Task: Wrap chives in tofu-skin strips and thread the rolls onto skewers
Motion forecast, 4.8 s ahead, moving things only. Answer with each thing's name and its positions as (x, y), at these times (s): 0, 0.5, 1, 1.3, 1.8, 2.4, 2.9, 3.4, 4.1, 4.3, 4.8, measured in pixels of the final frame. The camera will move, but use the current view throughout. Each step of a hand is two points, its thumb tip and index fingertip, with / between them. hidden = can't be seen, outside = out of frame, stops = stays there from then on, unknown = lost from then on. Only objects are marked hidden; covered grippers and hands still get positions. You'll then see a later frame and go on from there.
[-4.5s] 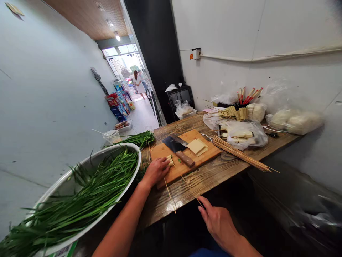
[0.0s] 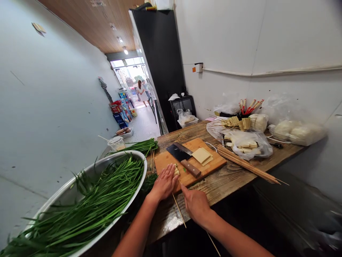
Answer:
bamboo skewer: (200, 221) (201, 222) (198, 220) (197, 218) (195, 215) (191, 214) (189, 207) (188, 199) (187, 197) stops
right hand: (188, 197)/(182, 185) (190, 201)/(183, 188) (188, 200)/(183, 186) (187, 199)/(182, 186) (185, 193)/(182, 186) (182, 190)/(180, 184) (180, 183)/(178, 184) (179, 180)/(177, 179) (185, 190)/(181, 190) (184, 189)/(181, 189) (182, 187)/(180, 187)

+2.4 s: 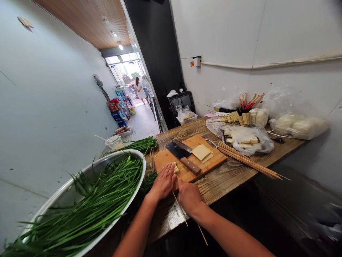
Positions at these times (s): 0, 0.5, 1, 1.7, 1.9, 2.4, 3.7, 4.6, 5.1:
bamboo skewer: (192, 212) (190, 206) (188, 197) (188, 195) (188, 195) (187, 194) (186, 190) (187, 177) hidden
bamboo skewer: (178, 205) (178, 205) (178, 205) (178, 205) (178, 205) (178, 205) (178, 205) (180, 193) hidden
tofu-skin chive rolls: (175, 168) (176, 168) (176, 168) (175, 169) (176, 169) (176, 170) (171, 170) (165, 174) hidden
wooden-handled cleaver: (181, 151) (181, 151) (181, 151) (181, 151) (181, 151) (181, 151) (181, 151) (172, 142) (172, 173)
bunch of chives: (150, 180) (150, 180) (150, 180) (150, 180) (150, 180) (150, 180) (150, 180) (160, 181) (160, 183)
left hand: (176, 175)/(175, 164) (176, 175)/(175, 165) (173, 177)/(174, 165) (176, 174)/(176, 164) (175, 174)/(176, 165) (175, 174)/(175, 165) (170, 173)/(170, 163) (164, 184)/(165, 180) (164, 186)/(166, 183)
right hand: (182, 188)/(180, 182) (180, 182)/(178, 182) (179, 178)/(177, 177) (185, 188)/(182, 188) (184, 187)/(181, 188) (182, 185)/(180, 186) (182, 182)/(179, 182) (181, 158)/(181, 151) (183, 179)/(183, 178)

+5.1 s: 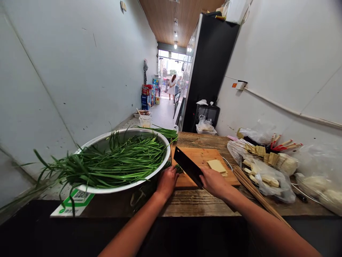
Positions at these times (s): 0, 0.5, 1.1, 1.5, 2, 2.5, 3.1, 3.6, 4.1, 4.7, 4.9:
bamboo skewer: hidden hidden hidden hidden hidden hidden (206, 175) (202, 188) stops
bamboo skewer: hidden hidden hidden hidden hidden hidden (206, 182) (197, 189) stops
tofu-skin chive rolls: hidden hidden hidden hidden (186, 163) (186, 163) (192, 164) (199, 162) (198, 163) stops
wooden-handled cleaver: (189, 167) (189, 169) (189, 169) (188, 169) (185, 168) (210, 173) (229, 177) (222, 171) (209, 162) stops
bunch of chives: (177, 169) (177, 170) (176, 170) (176, 170) (172, 168) hidden hidden hidden (166, 166) stops
right hand: (202, 177)/(200, 176) (201, 177)/(199, 176) (201, 177)/(198, 177) (200, 179)/(198, 177) (195, 176)/(193, 175) (224, 187)/(222, 189) (242, 194)/(239, 193) (238, 186)/(233, 186) (223, 178)/(219, 171) (218, 176)/(215, 173) (218, 174)/(215, 172)

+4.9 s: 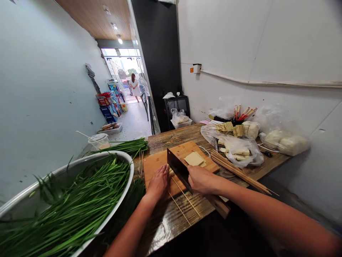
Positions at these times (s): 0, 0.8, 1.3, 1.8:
wooden-handled cleaver: (180, 170) (177, 169) (205, 156) (178, 147)
left hand: (169, 175)/(170, 166) (170, 175)/(169, 167) (172, 176)/(170, 162) (167, 177)/(169, 160)
right hand: (192, 179)/(189, 177) (190, 183)/(187, 179) (215, 168)/(214, 166) (193, 147)/(188, 144)

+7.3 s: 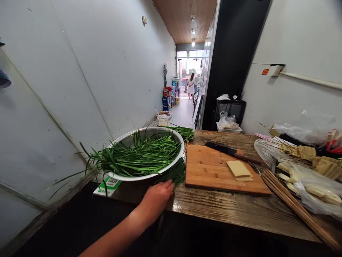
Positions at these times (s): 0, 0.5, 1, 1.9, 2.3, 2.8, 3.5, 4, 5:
left hand: (170, 196)/(175, 193) (178, 187)/(178, 184) (171, 186)/(171, 191) (170, 189)/(173, 185) (170, 189)/(174, 185) (172, 190)/(177, 184) (197, 195)/(202, 191) (204, 202)/(208, 199) (238, 170)/(238, 173)

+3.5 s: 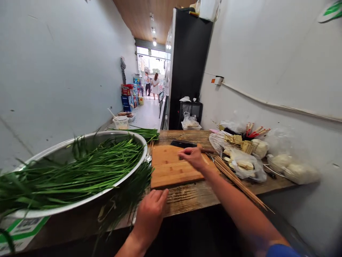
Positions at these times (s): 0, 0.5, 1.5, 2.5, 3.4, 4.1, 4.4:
single tofu-skin sheet: (197, 160) (195, 159) (198, 157) (198, 157) (176, 171) stops
left hand: (163, 199)/(168, 193) (169, 204)/(173, 199) (198, 163)/(198, 166) (198, 161)/(199, 163) (156, 186)/(160, 185) (137, 197)/(140, 194) (132, 200)/(136, 195)
right hand: (176, 157)/(175, 160) (195, 164)/(195, 160) (201, 162)/(200, 163) (202, 159)/(200, 161) (181, 177)/(181, 179) (146, 178)/(146, 179) unknown

